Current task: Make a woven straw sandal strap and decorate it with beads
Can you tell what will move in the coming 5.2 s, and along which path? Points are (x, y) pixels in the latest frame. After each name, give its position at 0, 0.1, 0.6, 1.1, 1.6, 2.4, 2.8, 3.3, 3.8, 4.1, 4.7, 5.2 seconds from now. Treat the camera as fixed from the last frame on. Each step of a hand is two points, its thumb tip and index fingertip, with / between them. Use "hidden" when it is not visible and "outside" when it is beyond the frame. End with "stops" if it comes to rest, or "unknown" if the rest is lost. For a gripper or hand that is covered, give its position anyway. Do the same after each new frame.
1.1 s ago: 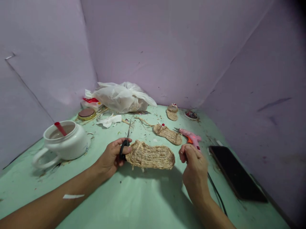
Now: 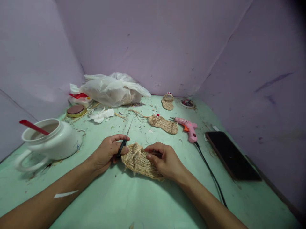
black-handled scissors: (125, 139) (125, 139) (124, 135) (124, 135) (122, 134) (125, 138) (119, 135) (123, 138) (116, 137) (115, 138) (122, 142) (130, 141)
large woven straw sandal: (142, 162) (142, 162) (142, 159) (141, 161) (141, 158) (138, 157) (141, 152) (145, 167) (149, 141) (149, 140) (152, 142) (164, 136)
left hand: (131, 148)/(129, 140) (131, 149)/(129, 140) (130, 147)/(127, 137) (129, 146)/(127, 137) (127, 144)/(126, 136) (129, 149)/(127, 142) (124, 138)/(123, 136) (128, 149)/(125, 139) (128, 144)/(122, 137) (128, 144)/(118, 137) (136, 152)/(126, 141) (131, 155)/(131, 147)
right hand: (148, 156)/(143, 152) (149, 156)/(143, 152) (148, 153)/(147, 150) (147, 155)/(147, 149) (150, 147)/(147, 147) (144, 169)/(142, 158) (145, 165)/(144, 159) (149, 160)/(149, 151) (147, 158)/(145, 135) (141, 152)/(144, 148) (144, 151)/(143, 152) (153, 144)/(155, 142)

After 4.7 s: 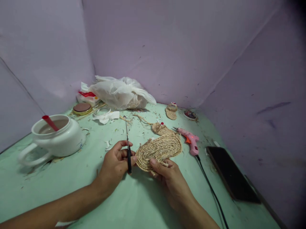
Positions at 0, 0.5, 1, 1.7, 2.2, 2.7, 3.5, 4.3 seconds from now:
black-handled scissors: (129, 146) (135, 146) (138, 153) (138, 155) (137, 155) (138, 154) (136, 153) (139, 158)
large woven straw sandal: (158, 151) (170, 146) (164, 150) (168, 150) (168, 150) (166, 153) (162, 144) (169, 155)
left hand: (141, 159)/(131, 146) (136, 161)/(136, 152) (130, 170)/(139, 150) (128, 170)/(138, 163) (129, 170)/(140, 159) (130, 172)/(140, 158) (133, 165)/(134, 168) (132, 168)/(134, 172)
right hand: (150, 159)/(148, 159) (159, 152)/(160, 151) (153, 158)/(151, 159) (154, 160)/(153, 164) (153, 161)/(150, 162) (150, 162)/(150, 168) (166, 152)/(160, 159) (171, 146)/(169, 144)

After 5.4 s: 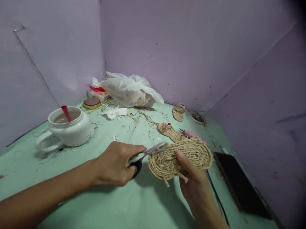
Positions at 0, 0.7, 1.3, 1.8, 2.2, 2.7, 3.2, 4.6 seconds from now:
black-handled scissors: (144, 153) (144, 154) (144, 156) (141, 146) (143, 148) (144, 153) stops
large woven straw sandal: (179, 158) (178, 160) (175, 162) (184, 154) (173, 155) (169, 161) (167, 164) (169, 164)
left hand: (132, 165)/(145, 156) (130, 167)/(145, 158) (130, 169)/(146, 157) (132, 157)/(142, 148) (131, 161)/(145, 142) (131, 167)/(147, 148) (131, 169)/(146, 151) (133, 169)/(147, 145)
right hand: (177, 150)/(182, 137) (175, 153)/(179, 139) (172, 155)/(172, 142) (182, 147)/(185, 134) (172, 150)/(172, 139) (165, 157)/(164, 144) (164, 158)/(164, 146) (163, 159)/(162, 153)

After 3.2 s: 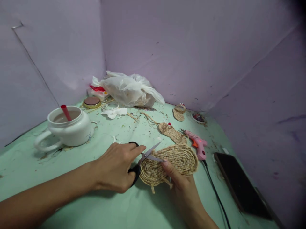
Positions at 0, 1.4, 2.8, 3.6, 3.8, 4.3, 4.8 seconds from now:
black-handled scissors: (145, 156) (144, 154) (143, 150) (137, 137) (139, 138) (132, 134) (131, 140)
large woven straw sandal: (168, 164) (170, 164) (165, 160) (173, 156) (171, 158) (158, 150) (152, 137)
left hand: (131, 169)/(146, 152) (133, 169)/(147, 145) (132, 156)/(142, 151) (140, 152)/(141, 141) (143, 158)/(143, 143) (132, 146)/(136, 138) (137, 150)/(137, 141)
right hand: (165, 158)/(165, 146) (163, 160)/(163, 153) (166, 153)/(166, 142) (174, 156)/(169, 142) (169, 159)/(163, 145) (189, 149)/(184, 134) (158, 160)/(156, 154)

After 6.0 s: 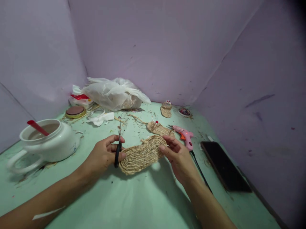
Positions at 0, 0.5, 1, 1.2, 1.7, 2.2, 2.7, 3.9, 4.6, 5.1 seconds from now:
black-handled scissors: (119, 141) (125, 143) (136, 158) (137, 160) (141, 160) (140, 163) (133, 153) (138, 161) (136, 157) (117, 128)
large woven straw sandal: (142, 155) (146, 163) (143, 153) (141, 156) (140, 156) (141, 157) (136, 157) stops
left hand: (129, 155)/(123, 142) (126, 161)/(127, 148) (127, 175)/(135, 154) (130, 176)/(137, 154) (132, 178)/(137, 155) (132, 180)/(139, 157) (124, 166)/(130, 143) (125, 167)/(139, 149) (122, 163)/(132, 142) (107, 140)/(111, 119)
right hand: (159, 146)/(162, 137) (156, 149)/(154, 147) (154, 151)/(160, 144) (151, 156)/(155, 150) (150, 161)/(148, 152) (151, 161)/(149, 156) (151, 151)/(152, 146) (181, 140)/(178, 154) (147, 158)/(145, 165) unknown

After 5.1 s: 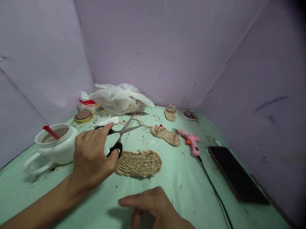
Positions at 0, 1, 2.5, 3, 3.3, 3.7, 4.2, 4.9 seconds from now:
black-handled scissors: (121, 132) (136, 152) (126, 141) (121, 139) (119, 138) stops
large woven straw sandal: (138, 163) (140, 162) (136, 161) (134, 161) (134, 160) (134, 161) (141, 162) (143, 169)
left hand: (112, 144)/(116, 124) (126, 163)/(134, 146) (121, 150)/(122, 138) unknown

